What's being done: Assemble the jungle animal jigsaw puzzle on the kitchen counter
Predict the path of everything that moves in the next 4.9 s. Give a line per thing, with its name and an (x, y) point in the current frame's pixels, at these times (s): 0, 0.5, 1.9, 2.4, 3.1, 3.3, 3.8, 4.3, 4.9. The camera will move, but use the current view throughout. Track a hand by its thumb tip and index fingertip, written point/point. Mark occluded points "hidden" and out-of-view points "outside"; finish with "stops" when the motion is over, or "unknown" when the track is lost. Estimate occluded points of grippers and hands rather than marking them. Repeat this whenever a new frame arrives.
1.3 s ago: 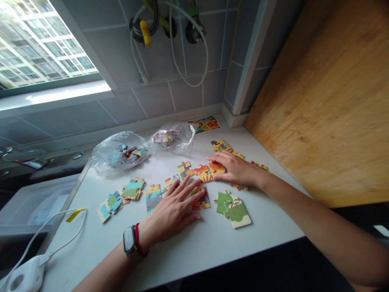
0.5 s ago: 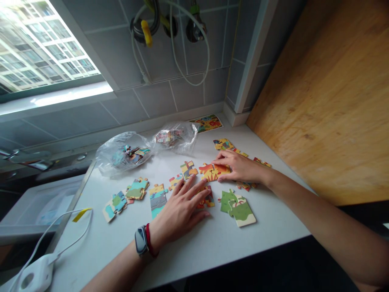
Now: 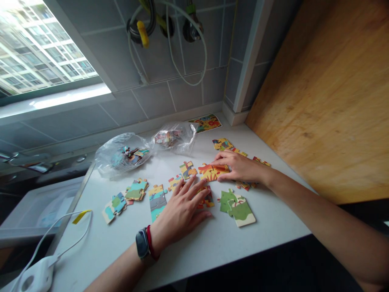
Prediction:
orange lion puzzle section: (212, 171) (209, 171) (206, 192) (212, 187) stops
lion mane puzzle piece: (207, 200) (207, 200) (194, 190) (200, 189) (207, 169) stops
left hand: (210, 213)/(211, 191) (210, 211)/(211, 191) (192, 193)/(190, 191) (196, 196)/(192, 191) (210, 225)/(216, 202) (204, 215)/(216, 201) (197, 209)/(217, 201) (199, 208)/(217, 202) (187, 192)/(191, 184)
right hand: (217, 179)/(208, 168) (212, 175)/(209, 170) (208, 179)/(200, 178) (208, 190)/(197, 184) (212, 167)/(205, 161) (211, 166)/(204, 161) (210, 168)/(206, 158) (211, 173)/(203, 168) (212, 174)/(203, 169)

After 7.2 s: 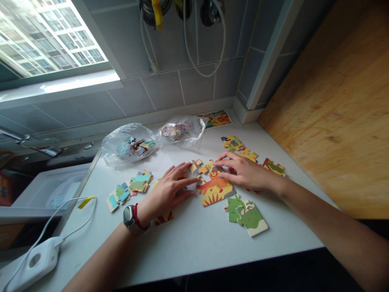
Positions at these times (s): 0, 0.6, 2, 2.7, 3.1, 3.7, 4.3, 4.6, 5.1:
light blue elephant puzzle piece: hidden (252, 177) (216, 165) (226, 155) (237, 150) (236, 152) (234, 153) (239, 150) (243, 152)
yellow and red puzzle piece: (181, 180) (181, 180) (181, 180) (181, 180) (181, 180) (192, 191) (200, 200) (197, 193) (191, 185)
yellow, orange and grey puzzle piece: (198, 168) (187, 163) stops
left hand: (191, 191)/(199, 180) (191, 193)/(198, 177) (203, 216)/(210, 218) (173, 170)/(175, 161) (180, 187)/(183, 167) (183, 198)/(195, 183) (197, 212)/(201, 192) (192, 200)/(199, 188) (187, 190)/(192, 179)
right hand: (219, 175)/(210, 166) (249, 165)/(249, 155) (219, 166)/(217, 150) (228, 152)/(230, 146) (238, 147)/(238, 138) (221, 176)/(213, 166) (230, 158)/(225, 150) (237, 156)/(236, 142) (239, 145)/(239, 137)

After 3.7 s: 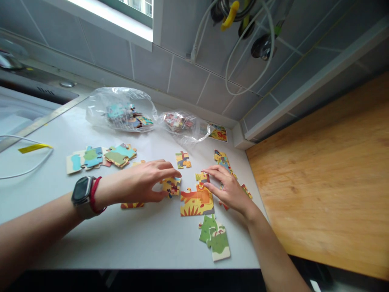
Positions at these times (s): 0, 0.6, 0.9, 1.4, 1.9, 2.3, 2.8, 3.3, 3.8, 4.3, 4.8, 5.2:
light blue elephant puzzle piece: (224, 168) (224, 169) (225, 167) (229, 170) (207, 175) (199, 177) (187, 179) (187, 174) stops
yellow and red puzzle piece: (171, 186) (175, 198) (176, 190) (172, 180) (172, 180) (167, 174) (168, 174) hidden hidden hidden hidden hidden
left hand: (162, 189)/(181, 180) (171, 208)/(183, 190) (170, 195)/(182, 186) (169, 183)/(179, 175) (168, 183)/(178, 176) (162, 177)/(173, 170) (163, 177)/(174, 171) (172, 201)/(185, 190) (174, 189)/(183, 180) (175, 177)/(178, 170) (175, 177)/(175, 175) (173, 182)/(173, 183)
right hand: (206, 183)/(201, 172) (220, 171)/(218, 162) (222, 171)/(226, 160) (231, 164)/(231, 157) (211, 171)/(212, 167) (203, 173)/(204, 169) (197, 184)/(193, 177) (194, 187)/(188, 179) (194, 187)/(188, 177) (222, 162)/(219, 156) (220, 162)/(220, 158) (218, 162)/(219, 158)

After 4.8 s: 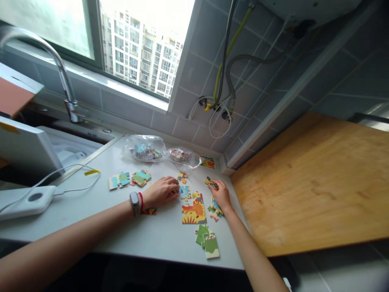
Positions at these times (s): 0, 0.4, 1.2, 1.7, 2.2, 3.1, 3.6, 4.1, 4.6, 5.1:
yellow toucan puzzle piece: (210, 183) (211, 183) (213, 183) (215, 183) (215, 184) (200, 186) (206, 181) (201, 182) (195, 188) (194, 188)
left hand: (178, 193)/(178, 192) (176, 198)/(176, 199) (170, 205)/(179, 200) (179, 198)/(181, 190) (185, 191)/(187, 184) (184, 196)/(185, 186) (181, 194)/(185, 181) stops
right hand: (210, 183)/(210, 181) (208, 183)/(209, 181) (209, 184)/(213, 180) (215, 184)/(216, 179) (217, 184)/(220, 178) (202, 181)/(199, 180) (209, 184)/(210, 177) (204, 184)/(205, 179) (197, 187)/(200, 183) (197, 187)/(199, 183)

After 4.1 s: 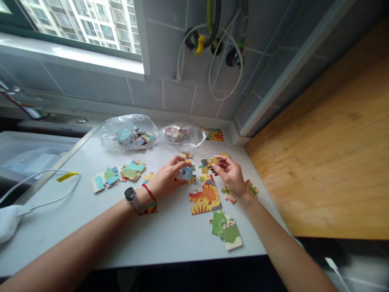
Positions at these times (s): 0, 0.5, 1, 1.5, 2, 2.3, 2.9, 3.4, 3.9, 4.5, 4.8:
yellow toucan puzzle piece: (208, 165) (201, 174) (201, 174) (203, 175) (204, 180) (200, 189) (212, 178) (214, 179) (213, 179) (214, 184) (214, 184)
left hand: (186, 182)/(191, 169) (185, 181)/(190, 166) (185, 180)/(191, 166) (186, 181)/(190, 169) (189, 181)/(192, 173) (192, 191)/(199, 174) (193, 218)/(203, 191) (196, 225)/(207, 202) (195, 220)/(203, 201) (194, 214)/(196, 199) (195, 221)/(209, 195)
right hand: (212, 167)/(213, 160) (204, 173)/(207, 166) (204, 172)/(207, 166) (205, 171)/(206, 164) (204, 174)/(203, 168) (200, 181)/(203, 180) (212, 167)/(212, 169) (212, 167)/(212, 169) (211, 169)/(212, 168) (227, 160)/(225, 162) (238, 156)/(239, 164)

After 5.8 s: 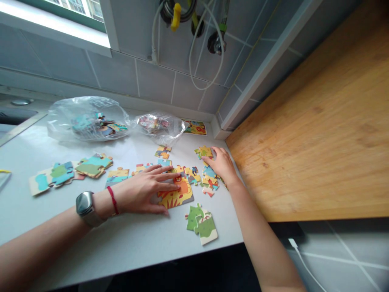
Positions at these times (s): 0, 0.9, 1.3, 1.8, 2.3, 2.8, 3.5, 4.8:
yellow toucan puzzle piece: (193, 175) (196, 170) (197, 170) (191, 173) (135, 198) (135, 198) (137, 197) (145, 179)
left hand: (168, 214)/(182, 189) (129, 130)/(156, 145) (125, 122)/(148, 142) (155, 179)/(162, 160) (151, 164)/(156, 163) (153, 175)/(145, 171) (141, 196)/(139, 187) (142, 189)/(149, 173)
right hand: (203, 157)/(208, 148) (191, 177)/(187, 165) (191, 175)/(189, 164) (187, 167)/(192, 163) (149, 183)/(147, 172) (204, 156)/(206, 145) (199, 158)/(198, 146) (198, 156)/(199, 143)

